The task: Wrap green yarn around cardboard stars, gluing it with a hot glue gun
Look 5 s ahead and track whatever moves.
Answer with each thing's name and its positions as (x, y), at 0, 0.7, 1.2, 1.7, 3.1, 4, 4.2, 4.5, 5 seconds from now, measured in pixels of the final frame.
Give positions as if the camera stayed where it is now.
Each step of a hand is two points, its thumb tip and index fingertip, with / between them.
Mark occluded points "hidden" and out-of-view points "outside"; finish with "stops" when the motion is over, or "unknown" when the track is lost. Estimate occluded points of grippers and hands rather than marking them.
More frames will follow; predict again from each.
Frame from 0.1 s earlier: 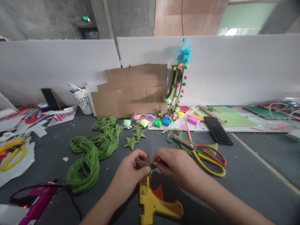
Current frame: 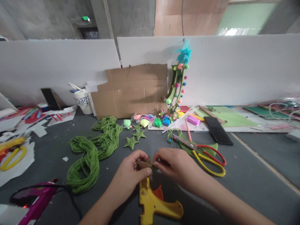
cardboard star partly wrapped in green yarn: (144, 165) (144, 160) (144, 160) (141, 159) (147, 166) (145, 160) (144, 159) (143, 160) (141, 161)
loose strand of green yarn: (172, 142) (176, 145) (175, 147) (175, 150) (174, 143) (176, 146) (176, 147) (176, 149) (175, 150)
left hand: (151, 171)/(149, 164) (149, 162)/(144, 156) (149, 161)/(145, 157) (146, 159)/(141, 155) (152, 172)/(150, 164) (149, 161)/(143, 155) (149, 161)/(142, 157) (147, 160)/(143, 158) (147, 163)/(144, 160)
right hand: (157, 163)/(156, 166) (154, 161)/(151, 163) (152, 161)/(155, 168) (152, 163)/(150, 169) (158, 166)/(159, 170) (153, 162)/(151, 161) (153, 160)/(153, 164) (153, 161)/(153, 166) (154, 165)/(154, 171)

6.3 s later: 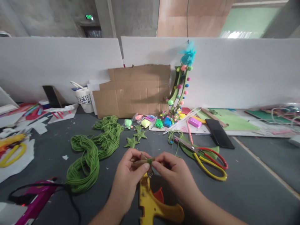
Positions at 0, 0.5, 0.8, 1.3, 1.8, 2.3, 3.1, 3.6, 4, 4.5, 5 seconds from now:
cardboard star partly wrapped in green yarn: (144, 162) (143, 164) (146, 168) (147, 163) (143, 162) (145, 167) (147, 170) (147, 164) (143, 160) (141, 158) (147, 159)
loose strand of green yarn: (177, 150) (177, 151) (176, 145) (177, 147) (177, 151) (177, 147) (177, 146) (177, 148) (176, 152) (162, 160) (175, 145)
left hand: (149, 164)/(146, 161) (150, 167)/(148, 163) (152, 174)/(150, 168) (151, 166)/(146, 160) (148, 163)/(143, 160) (150, 172)/(148, 167) (154, 176)/(150, 169) (153, 166)/(148, 159) (147, 163)/(141, 158) (147, 160)/(141, 157) (153, 161)/(148, 157)
right hand: (154, 163)/(155, 170) (159, 169)/(159, 178) (158, 166)/(158, 171) (156, 164)/(152, 163) (155, 164)/(154, 171) (159, 167)/(160, 174) (157, 167)/(160, 172) (156, 163)/(153, 168) (154, 166)/(150, 171) (158, 165)/(158, 150) (156, 163)/(156, 159)

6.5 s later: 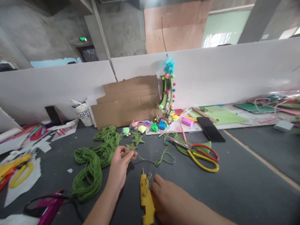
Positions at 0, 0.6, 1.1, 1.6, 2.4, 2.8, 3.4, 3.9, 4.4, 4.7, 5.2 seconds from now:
cardboard star partly wrapped in green yarn: (130, 152) (136, 155) (137, 157) (138, 157) (136, 158) (129, 149) (139, 158) (141, 160) stops
yellow hot glue gun: (148, 199) (162, 164) (162, 163) (162, 163) (164, 159) (148, 199) (150, 197) stops
loose strand of green yarn: (162, 159) (166, 152) (165, 152) (165, 152) (156, 162) (161, 159) (167, 152) (166, 148) (166, 151) stops
left hand: (134, 151)/(127, 151) (141, 155)/(137, 154) (142, 157)/(138, 155) (143, 157)/(138, 156) (142, 156)/(138, 155) (133, 152)/(128, 152) (144, 159)/(139, 157) (146, 160)/(142, 158) stops
right hand: (158, 211)/(152, 201) (155, 170)/(157, 171) (156, 170)/(159, 173) (155, 171)/(160, 175) (158, 165)/(163, 170) (159, 214)/(158, 200) (147, 168)/(144, 158) (155, 163)/(150, 159) (151, 165)/(148, 166) (152, 165)/(149, 167) (153, 166)/(151, 168)

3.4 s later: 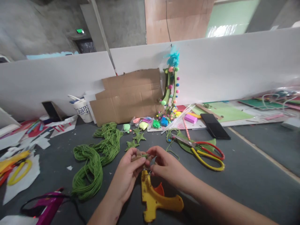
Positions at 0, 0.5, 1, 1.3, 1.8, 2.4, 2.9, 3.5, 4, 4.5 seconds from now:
cardboard star partly wrapped in green yarn: (141, 157) (143, 159) (142, 159) (141, 160) (142, 160) (142, 161) (147, 168) (149, 166) (147, 164) (142, 160)
loose strand of green yarn: (170, 150) (169, 146) (169, 149) (169, 149) (169, 149) (169, 150) (170, 141) (173, 143) (175, 146) (174, 146)
left hand: (147, 158)/(141, 156) (148, 159)/(144, 157) (148, 159)/(143, 157) (149, 160)/(142, 157) (149, 160)/(142, 156) (149, 162)/(145, 159) (154, 171)/(151, 166) (155, 168)/(152, 167) (153, 166)/(148, 164) (149, 159)/(145, 157)
right hand: (149, 167)/(146, 156) (158, 162)/(152, 158) (154, 164)/(151, 165) (155, 164)/(151, 166) (156, 165)/(154, 168) (156, 166)/(156, 171) (158, 163)/(158, 167) (157, 164)/(160, 165) (156, 167)/(161, 169) (157, 164)/(155, 167)

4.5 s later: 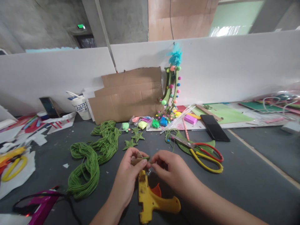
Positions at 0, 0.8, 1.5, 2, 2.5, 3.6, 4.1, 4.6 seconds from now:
cardboard star partly wrapped in green yarn: (140, 160) (146, 169) (141, 159) (142, 162) (147, 168) (142, 161) (141, 160) (147, 168)
loose strand of green yarn: (173, 147) (172, 141) (174, 144) (173, 147) (171, 142) (174, 144) (176, 147) (172, 140)
left hand: (147, 159)/(143, 158) (153, 170)/(150, 168) (147, 160)/(141, 157) (150, 162)/(144, 161) (155, 170)/(150, 167) (148, 161)/(142, 159) (147, 161)/(140, 157) (154, 170)/(151, 167)
right hand: (155, 165)/(153, 168) (158, 165)/(159, 167) (153, 165)/(153, 169) (156, 165)/(157, 171) (160, 167)/(160, 172) (154, 165)/(155, 168) (156, 164)/(156, 172) (162, 164)/(161, 169)

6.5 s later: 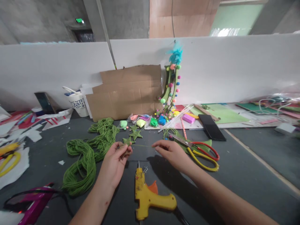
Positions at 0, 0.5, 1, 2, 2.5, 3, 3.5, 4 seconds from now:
cardboard star partly wrapped in green yarn: (126, 143) (125, 145) (127, 148) (129, 148) (123, 143) (139, 156) (138, 158) (145, 166)
yellow hot glue gun: (147, 196) (142, 194) (165, 150) (165, 148) (145, 200) (149, 197) stops
loose strand of green yarn: (151, 146) (156, 144) (143, 152) (144, 154) (157, 144) (167, 149) (164, 152) (170, 142)
left hand: (129, 146)/(123, 146) (129, 144)/(122, 144) (132, 147)/(126, 147) (135, 149)/(128, 148) (128, 143)/(121, 145) (144, 157)/(137, 154) (145, 158)/(138, 156) (152, 169)/(149, 167)
right hand: (158, 147)/(152, 147) (159, 204)/(148, 194) (155, 157)/(154, 159) (156, 152)/(160, 164) (160, 211)/(154, 198) (151, 164)/(147, 158) (155, 170)/(152, 174) (160, 165)/(159, 171)

